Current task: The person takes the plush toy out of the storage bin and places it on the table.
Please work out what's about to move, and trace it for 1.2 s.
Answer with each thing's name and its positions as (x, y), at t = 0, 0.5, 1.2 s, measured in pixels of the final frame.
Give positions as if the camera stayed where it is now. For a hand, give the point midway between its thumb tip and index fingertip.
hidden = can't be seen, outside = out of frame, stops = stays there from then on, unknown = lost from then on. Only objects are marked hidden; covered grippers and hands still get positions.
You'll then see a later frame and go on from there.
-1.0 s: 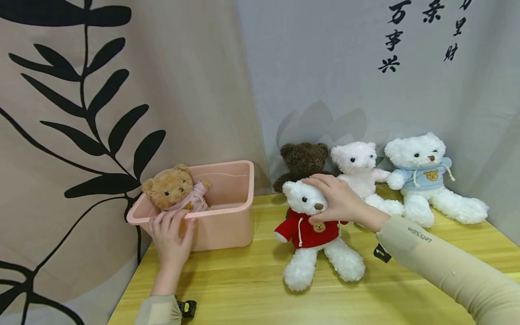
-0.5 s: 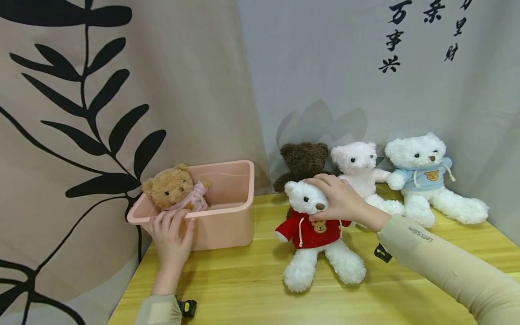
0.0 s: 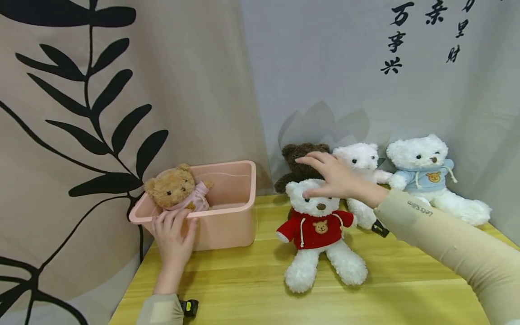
right hand: (294, 178) (224, 149) (178, 156)

